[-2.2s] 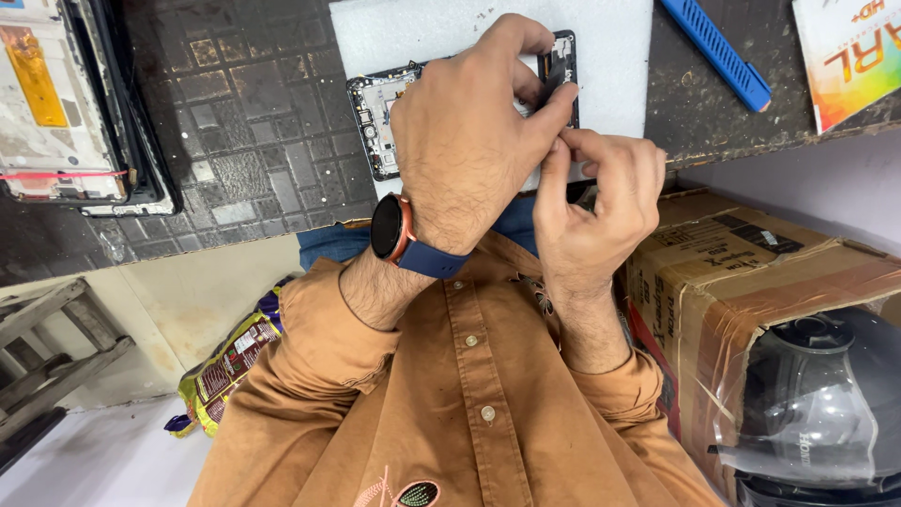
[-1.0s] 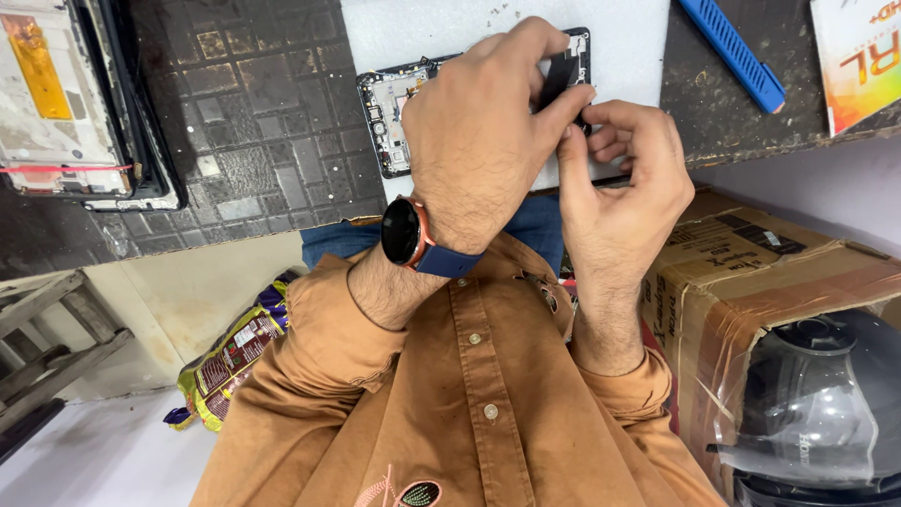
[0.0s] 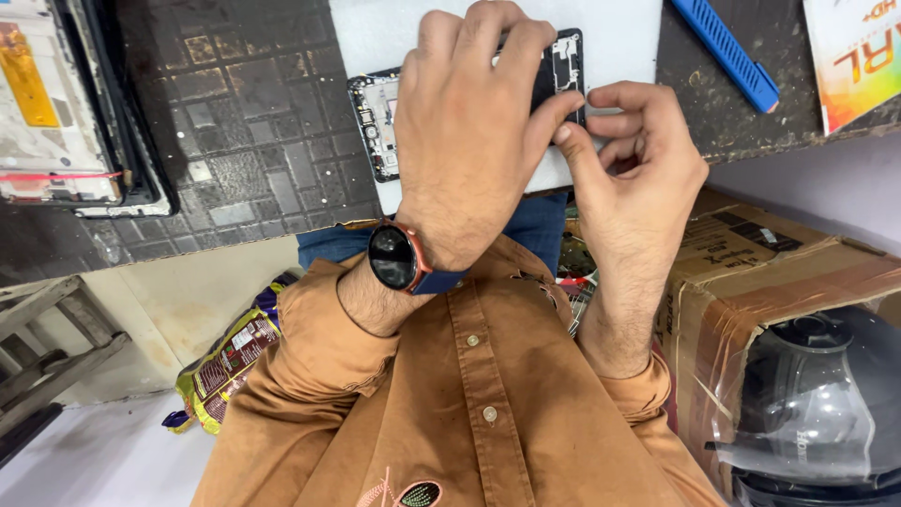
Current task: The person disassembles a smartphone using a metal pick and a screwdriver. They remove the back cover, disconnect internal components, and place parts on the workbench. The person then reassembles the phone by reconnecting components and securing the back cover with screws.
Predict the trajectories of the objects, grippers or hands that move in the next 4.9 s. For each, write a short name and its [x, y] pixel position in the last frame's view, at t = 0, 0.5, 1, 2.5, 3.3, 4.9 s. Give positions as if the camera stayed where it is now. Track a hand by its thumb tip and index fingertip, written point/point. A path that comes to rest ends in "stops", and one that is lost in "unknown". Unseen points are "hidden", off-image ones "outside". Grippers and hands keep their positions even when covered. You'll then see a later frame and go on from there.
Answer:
opened smartphone: [467, 104] [470, 106] [475, 104] [665, 171] [583, 50] [559, 21]
left hand: [565, 104]/[542, 37] [518, 137]/[539, 72] [519, 166]/[514, 33] [620, 194]/[657, 117] [552, 10]/[548, 5] outside
right hand: [562, 123]/[600, 101] [560, 131]/[567, 73] [563, 126]/[593, 68] [742, 193]/[755, 131] [659, 38]/outside outside

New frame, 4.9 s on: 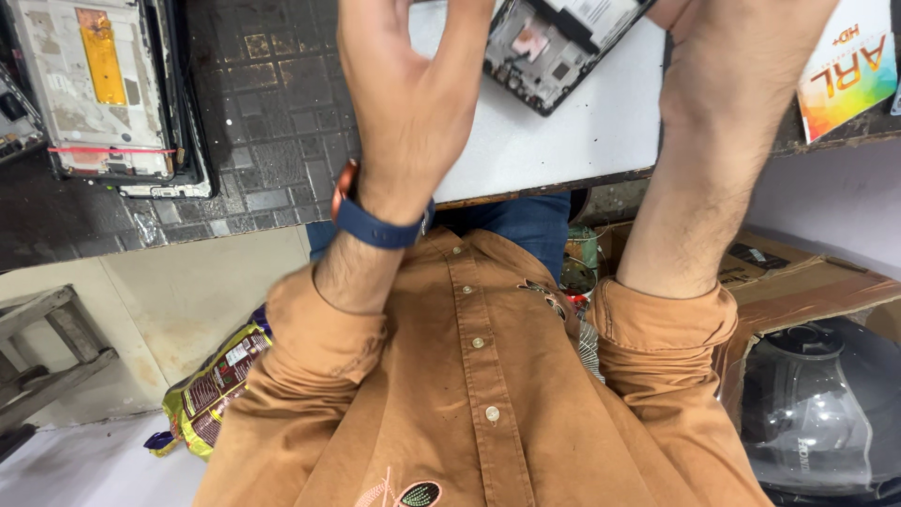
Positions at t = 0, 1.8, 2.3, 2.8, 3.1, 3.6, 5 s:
opened smartphone: [566, 35] hidden hidden [645, 9] [637, 117] [629, 119] [530, 170]
right hand: outside outside outside outside [672, 112]/[725, 103] [662, 137]/[696, 105] [649, 171]/[651, 150]

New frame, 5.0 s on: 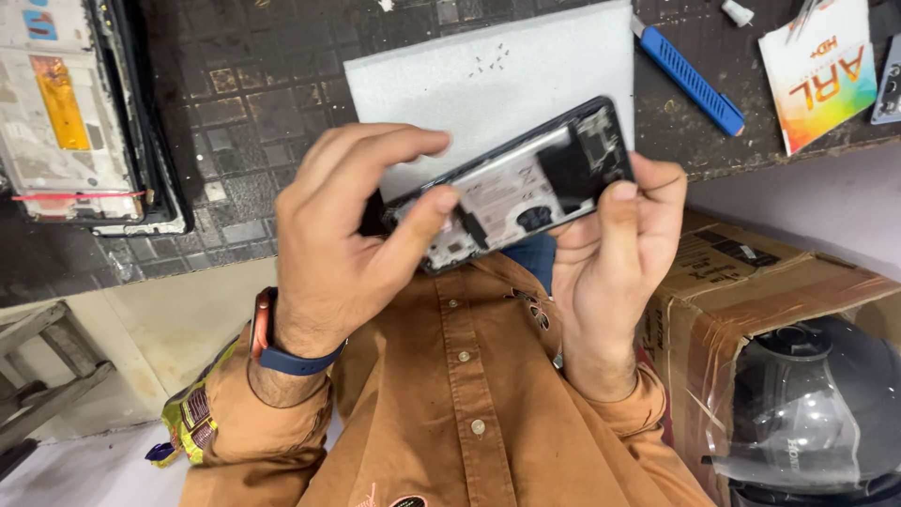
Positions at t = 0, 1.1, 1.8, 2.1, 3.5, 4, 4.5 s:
opened smartphone: [507, 190] [477, 226] [478, 191] [481, 174] [458, 170] [449, 169] [464, 174]
left hand: [461, 193]/[428, 144] [518, 149]/[508, 117] [541, 137]/[537, 123] [548, 119]/[541, 104] [490, 229]/[484, 210] [462, 234]/[442, 200] [463, 231]/[435, 184]
right hand: [627, 185]/[630, 163] [557, 218]/[572, 175] [526, 219]/[565, 176] [527, 220]/[579, 161] unknown

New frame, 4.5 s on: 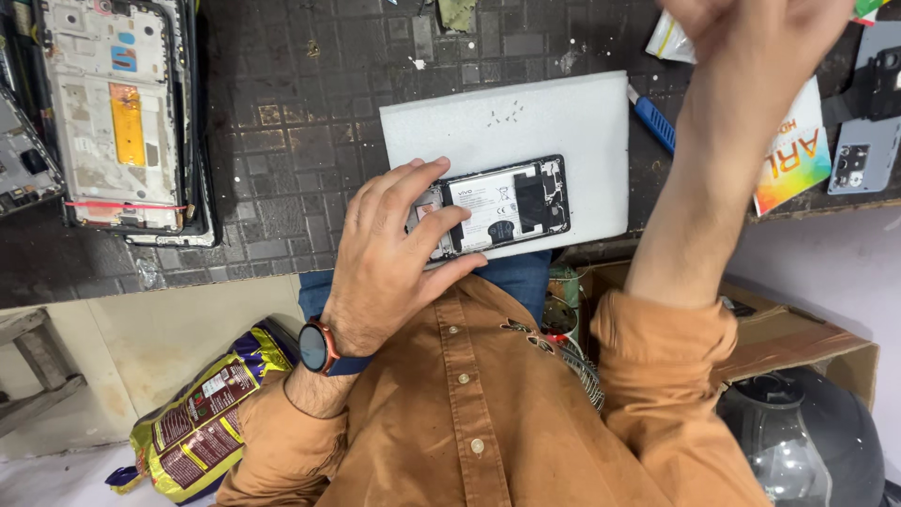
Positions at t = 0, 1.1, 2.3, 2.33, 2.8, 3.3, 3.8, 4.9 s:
red precision screwdriver: hidden [612, 150] [652, 143] [651, 143] [648, 168] [647, 184] [641, 183] [585, 214]
left hand: [478, 261]/[458, 217] [482, 260]/[457, 218] [547, 243]/[556, 184] [546, 243]/[556, 184] [544, 242]/[553, 189] stops
right hand: outside [595, 135]/[671, 139] [618, 144]/[723, 107] [618, 145]/[723, 106] [615, 172]/[714, 138] [615, 188]/[710, 158] [608, 185]/[710, 151] [581, 220]/[611, 203]

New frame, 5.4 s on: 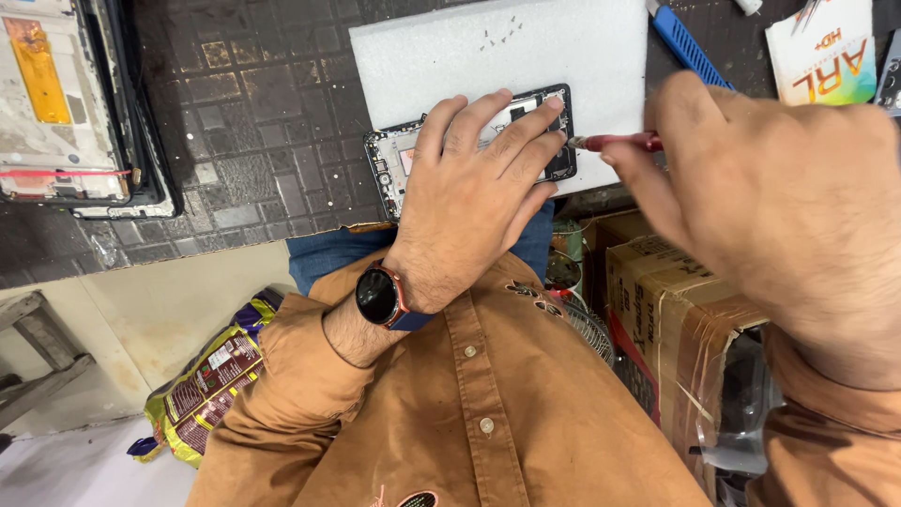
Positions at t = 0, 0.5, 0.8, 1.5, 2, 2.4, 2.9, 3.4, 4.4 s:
red precision screwdriver: [626, 142] [613, 156] [625, 157] [639, 132] [636, 152] [647, 158] [645, 145] [702, 117] [692, 215]
left hand: [547, 188]/[554, 135] [549, 187]/[554, 134] [551, 187]/[557, 134] [551, 188]/[557, 134] [559, 181]/[553, 127] [490, 63]/[475, 39] [497, 36]/[476, 28] [491, 96]/[480, 111] [531, 151]/[527, 182]
right hand: [623, 161]/[693, 133] [616, 177]/[683, 160] [620, 176]/[681, 153] [624, 154]/[678, 115] [613, 153]/[647, 139] [610, 149]/[645, 141] [602, 145]/[657, 109] [653, 107]/[828, 59] [584, 193]/[884, 222]

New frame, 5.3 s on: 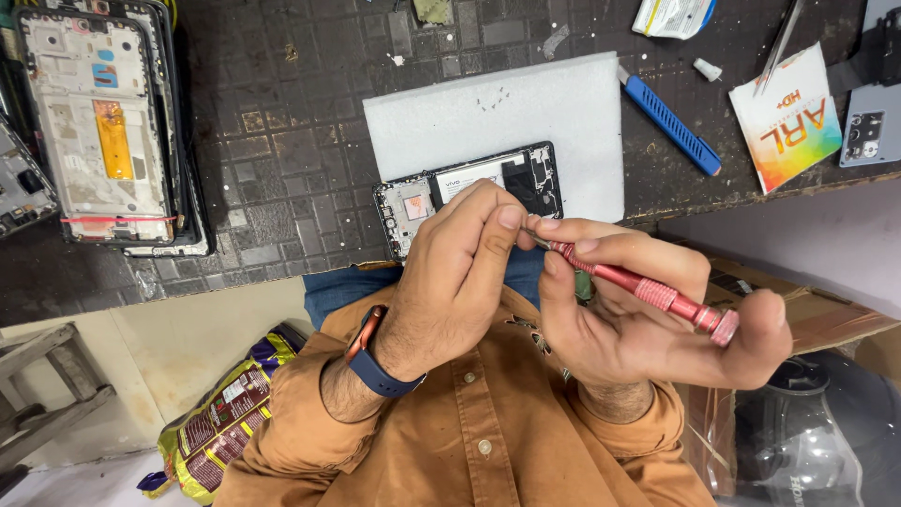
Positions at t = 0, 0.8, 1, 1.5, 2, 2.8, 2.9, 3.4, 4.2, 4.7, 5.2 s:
red precision screwdriver: [636, 286] [640, 158] [632, 154] [620, 151] [571, 151] [577, 151] [580, 151] [591, 152] [591, 160] [603, 148] [597, 153]
left hand: [513, 204]/[518, 229] [552, 234]/[531, 159] [546, 241]/[536, 161] [547, 240]/[537, 160] [546, 238]/[535, 166] [546, 240]/[535, 163] stops
right hand: [557, 241]/[767, 305] [595, 147]/[740, 152] [581, 151]/[718, 147] [576, 147]/[688, 134] [558, 151]/[595, 124] [558, 150]/[578, 141] [570, 152]/[588, 140] [586, 163]/[632, 138] [583, 168]/[625, 147] [579, 159]/[655, 153] [574, 159]/[636, 133]

